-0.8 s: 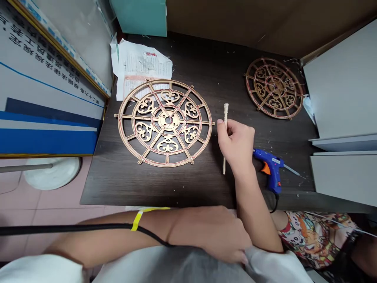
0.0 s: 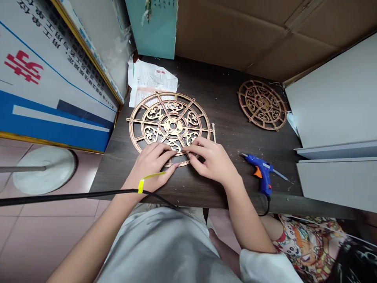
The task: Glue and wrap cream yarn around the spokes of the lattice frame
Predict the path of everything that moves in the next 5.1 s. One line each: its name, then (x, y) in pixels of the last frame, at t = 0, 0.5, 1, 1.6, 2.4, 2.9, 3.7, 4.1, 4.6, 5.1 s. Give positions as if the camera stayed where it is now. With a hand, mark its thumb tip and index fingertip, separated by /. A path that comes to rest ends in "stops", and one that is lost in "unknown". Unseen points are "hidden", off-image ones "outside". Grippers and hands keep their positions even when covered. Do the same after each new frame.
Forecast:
left hand: (177, 162)/(178, 153) (176, 162)/(178, 156) (176, 163)/(178, 156) (176, 163)/(178, 156) (176, 165)/(174, 157) (177, 169)/(175, 156) (184, 175)/(176, 155) (184, 175)/(178, 155) (190, 176)/(180, 155) (190, 174)/(182, 153)
right hand: (191, 155)/(183, 151) (191, 157)/(184, 156) (190, 158)/(184, 157) (195, 157)/(191, 157) (188, 162)/(183, 156) (185, 162)/(182, 160) (187, 160)/(179, 156) (188, 161)/(178, 157) (247, 162)/(235, 158) (247, 173)/(262, 182)

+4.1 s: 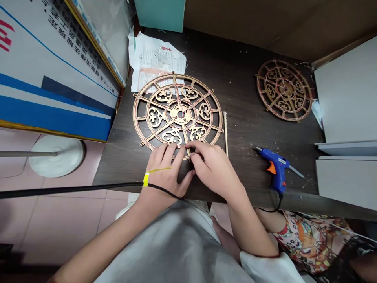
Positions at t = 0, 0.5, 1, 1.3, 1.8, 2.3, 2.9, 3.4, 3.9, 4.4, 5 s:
large gold round lattice frame: (179, 116) (179, 116) (185, 114) (187, 114) (211, 133) stops
blue hot glue gun: (277, 164) (277, 164) (275, 162) (278, 149) (243, 146) (233, 149) (232, 149) (233, 150) (231, 151) (232, 151) (238, 149)
left hand: (191, 169)/(185, 147) (197, 170)/(186, 147) (197, 168)/(189, 145) (199, 171)/(191, 145) (200, 188)/(202, 160) (201, 192)/(203, 160) (200, 195)/(203, 161) (201, 196)/(203, 161) stops
right hand: (195, 153)/(184, 149) (266, 157)/(251, 152) (258, 168)/(274, 178) (260, 157)/(275, 158) (235, 155)/(247, 155) (231, 158)/(236, 163) (233, 158)/(237, 163) (230, 157)/(238, 164) (227, 158)/(237, 164) (228, 159)/(237, 162) (234, 157)/(246, 161)

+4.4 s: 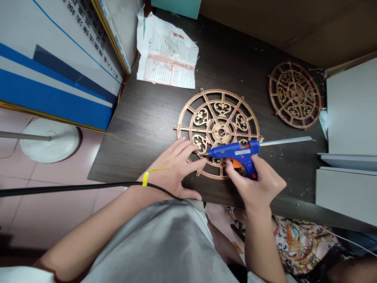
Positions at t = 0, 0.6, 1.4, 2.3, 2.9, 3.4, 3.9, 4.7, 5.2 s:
large gold round lattice frame: (220, 134) (220, 133) (207, 120) stops
wooden stick with glue-coated end: hidden hidden (258, 165) (225, 152) (242, 133) (258, 139) (253, 145) (264, 163) (266, 156)
blue hot glue gun: (240, 153) (245, 152) (290, 156) stops
left hand: (203, 198)/(206, 162) (203, 199)/(207, 160) (200, 181)/(201, 151) (206, 187)/(203, 152) stops
right hand: (233, 161)/(242, 165) (240, 160)/(252, 165) (252, 167)/(256, 179) (250, 163)/(245, 165) (260, 156)/(252, 153) (214, 145)/(210, 145) (212, 146)/(207, 146) (210, 150)/(205, 151) (216, 148)/(212, 149)

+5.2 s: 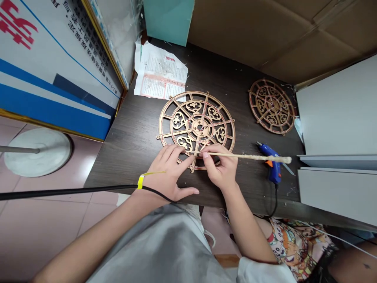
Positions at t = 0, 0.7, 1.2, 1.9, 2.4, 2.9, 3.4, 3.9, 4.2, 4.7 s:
wooden stick with glue-coated end: (242, 156) (237, 168) (253, 162) (239, 165) (235, 171) (251, 166) (252, 160) stops
left hand: (199, 190)/(194, 156) (201, 191)/(196, 158) (199, 187)/(197, 156) (199, 186)/(195, 161) (200, 187)/(195, 163) (199, 187)/(196, 161) (199, 189)/(195, 161) (196, 185)/(196, 160) stops
right hand: (205, 153)/(202, 154) (220, 147)/(217, 135) (232, 145)/(225, 141) (218, 157)/(212, 154) (204, 162)/(200, 159) (212, 158)/(207, 156) (211, 154)/(206, 156) (210, 154)/(205, 156) (210, 155)/(204, 157) (213, 153)/(206, 155)

